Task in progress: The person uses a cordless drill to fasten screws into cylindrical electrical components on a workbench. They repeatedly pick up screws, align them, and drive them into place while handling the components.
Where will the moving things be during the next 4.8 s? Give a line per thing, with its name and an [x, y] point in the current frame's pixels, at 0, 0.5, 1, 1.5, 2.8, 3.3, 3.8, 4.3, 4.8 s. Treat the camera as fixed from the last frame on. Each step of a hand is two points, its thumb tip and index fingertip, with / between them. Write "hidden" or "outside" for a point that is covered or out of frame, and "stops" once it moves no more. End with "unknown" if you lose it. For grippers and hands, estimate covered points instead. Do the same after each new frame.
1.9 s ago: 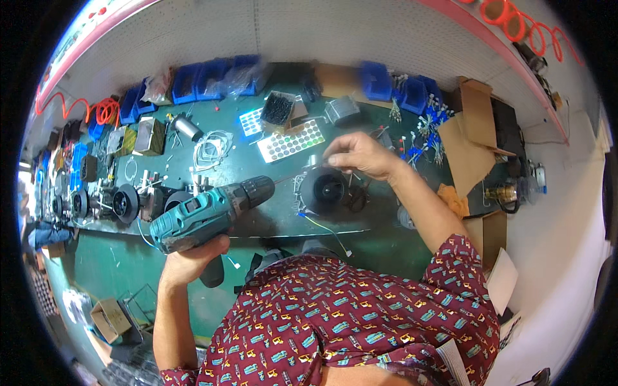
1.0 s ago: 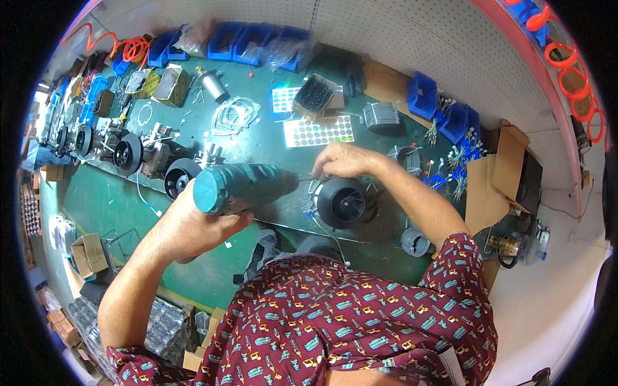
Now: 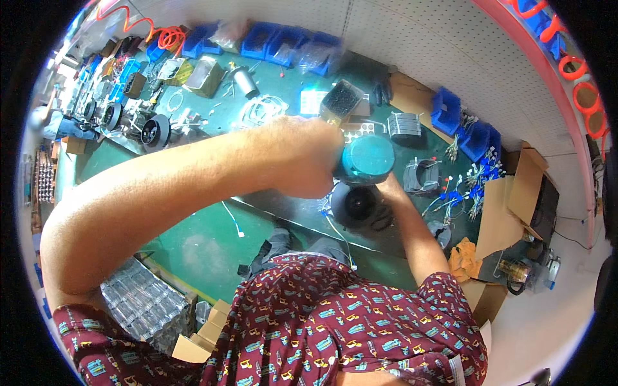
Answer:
teal cordless drill: [363, 161] [320, 103] [151, 204] [143, 197] [171, 110] [188, 125] [191, 127] [161, 101] [164, 159]
metal motor assembly with black fan: [212, 170] [212, 170] [212, 170] [212, 170] [212, 170] [217, 166] [216, 166] [288, 172] [288, 172]
left hand: [316, 178]/[314, 166] [304, 165]/[311, 132] [162, 231]/[164, 212] [151, 223]/[154, 210] [161, 140]/[179, 121] [169, 149]/[195, 135] [177, 154]/[203, 136] [150, 138]/[167, 115] [159, 187]/[171, 167]
right hand: [356, 171]/[355, 168] [384, 159]/[379, 162] [321, 187]/[317, 165] [280, 184]/[276, 175] [255, 168]/[246, 154] [241, 170]/[252, 154] [238, 170]/[249, 155] [281, 181]/[280, 174] [268, 219]/[267, 215]

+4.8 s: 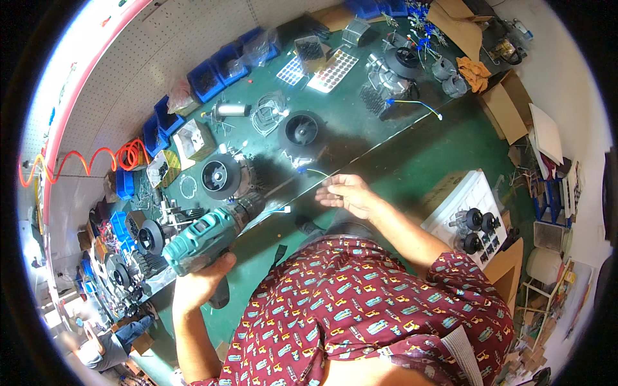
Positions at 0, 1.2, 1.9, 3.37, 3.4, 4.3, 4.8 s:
teal cordless drill: [209, 237] [218, 237] [231, 238] [246, 179] [246, 179] [241, 140] [239, 129]
metal motor assembly with black fan: [302, 136] [302, 136] [302, 136] [297, 143] [296, 143] [287, 129] [287, 124]
left hand: [230, 260]/[221, 236] [243, 256]/[237, 245] [249, 254]/[243, 233] [250, 208]/[257, 182] [249, 208]/[256, 183] [243, 171]/[249, 139] [236, 164]/[235, 158]
right hand: [330, 185]/[325, 184] [316, 174]/[309, 177] [296, 175]/[286, 176] [325, 157]/[328, 149] [325, 156]/[328, 149] [321, 145]/[323, 141] [321, 136]/[323, 133]

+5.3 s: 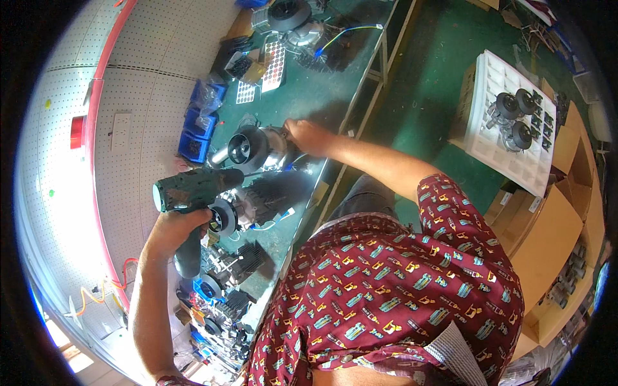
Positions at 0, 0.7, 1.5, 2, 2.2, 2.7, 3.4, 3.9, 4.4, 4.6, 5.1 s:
teal cordless drill: [193, 191] [204, 201] [211, 199] [217, 202] [221, 205] [230, 207] [233, 245] [234, 246] [218, 244] [213, 245] [204, 210]
metal motor assembly with black fan: [258, 149] [259, 150] [261, 153] [261, 152] [261, 153] [256, 158] [222, 196] stops
left hand: [207, 214]/[206, 214] [221, 227]/[221, 206] [235, 219]/[228, 190] [238, 225]/[237, 200] [241, 224]/[238, 198] [246, 225]/[245, 200] [259, 255]/[250, 234] [259, 248]/[257, 243] [240, 255]/[244, 249] [235, 256]/[230, 242] [227, 231]/[216, 203]
right hand: [290, 135]/[292, 129] [296, 131]/[290, 126] [296, 173]/[288, 124] [294, 168]/[289, 126] [295, 169]/[289, 127] [296, 173]/[289, 126] [309, 132]/[307, 132] [301, 143]/[295, 141] [304, 154]/[297, 154] [294, 157]/[290, 157] [290, 147]/[284, 146]

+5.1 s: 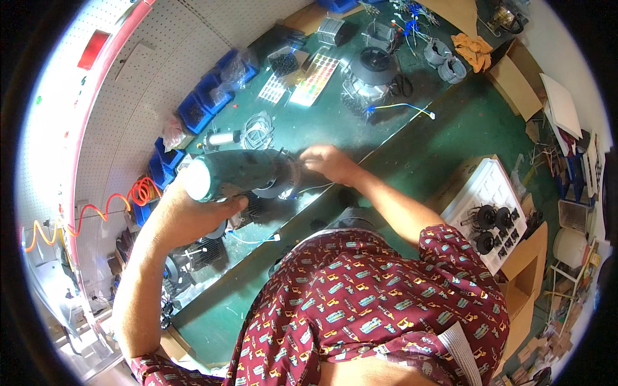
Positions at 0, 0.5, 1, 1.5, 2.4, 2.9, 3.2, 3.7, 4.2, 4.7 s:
teal cordless drill: [232, 174] [245, 177] [252, 174] [256, 166] [228, 266] [245, 272] [252, 259] [248, 235] [223, 179] [233, 155]
metal motor assembly with black fan: [280, 178] [280, 178] [287, 180] [279, 185] [254, 165] [254, 165] [254, 165] [289, 155] [282, 159] [289, 159]
left hand: [244, 205]/[246, 174] [245, 205]/[243, 184] [246, 204]/[246, 180] [250, 197]/[252, 173] [251, 278]/[244, 268] [266, 281]/[258, 269] [271, 263]/[264, 254] [269, 238]/[260, 225] [241, 202]/[238, 181] [234, 192]/[235, 171]
right hand: [306, 166]/[301, 162] [306, 171]/[296, 166] [289, 195]/[293, 155] [288, 191]/[291, 156] [316, 184]/[310, 184] [308, 181]/[305, 184] [303, 171]/[296, 174] [321, 167]/[342, 132] [303, 161]/[313, 132] [299, 164]/[313, 135]

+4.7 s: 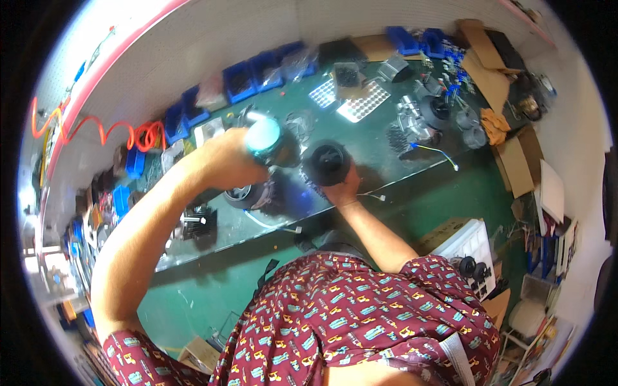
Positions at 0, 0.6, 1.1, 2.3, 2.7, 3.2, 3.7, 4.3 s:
teal cordless drill: [267, 141] [269, 183] [269, 164] [221, 275] [218, 278] [205, 268] [199, 269] [194, 267]
metal motor assembly with black fan: [326, 166] [334, 172] [349, 158] [399, 154] stops
handful of small black screws: hidden hidden hidden hidden hidden [345, 73] [320, 194] [315, 206]
left hand: [256, 177]/[262, 157] [272, 213]/[268, 193] [280, 197]/[271, 177] [247, 285]/[233, 267] [245, 288]/[228, 267] [232, 280]/[221, 264] [221, 285]/[216, 273] [218, 284]/[214, 271]
right hand: [314, 172]/[336, 150] [319, 177]/[338, 154] [341, 164]/[356, 144] [359, 91]/[352, 76] [359, 81]/[356, 79] [340, 59]/[342, 68] [313, 177]/[306, 182] [312, 183]/[305, 179]

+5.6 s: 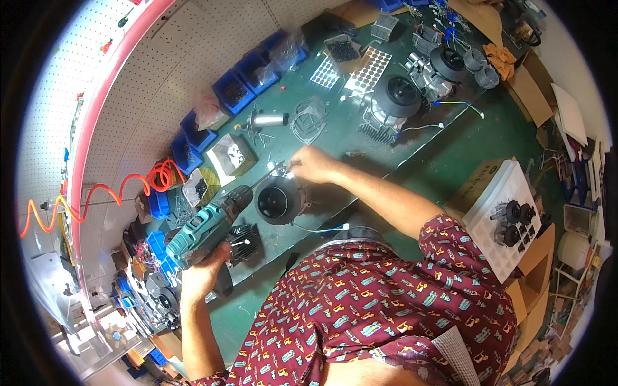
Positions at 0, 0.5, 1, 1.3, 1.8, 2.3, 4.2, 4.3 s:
teal cordless drill: [205, 232] [199, 211] [207, 189] [224, 188] [224, 187] [199, 179] [212, 233] [212, 233]
left hand: [227, 247]/[220, 234] [221, 233]/[216, 227] [223, 215]/[217, 201] [229, 213]/[234, 187] [231, 215]/[233, 187] [219, 209]/[214, 192] [230, 253]/[228, 241] [229, 252]/[228, 237]
right hand: [294, 171]/[291, 170] [297, 176]/[295, 169] [294, 188]/[289, 175] [294, 189]/[288, 178] [290, 192]/[284, 181] [316, 167]/[309, 161] [333, 185]/[336, 176] [333, 183]/[337, 175]

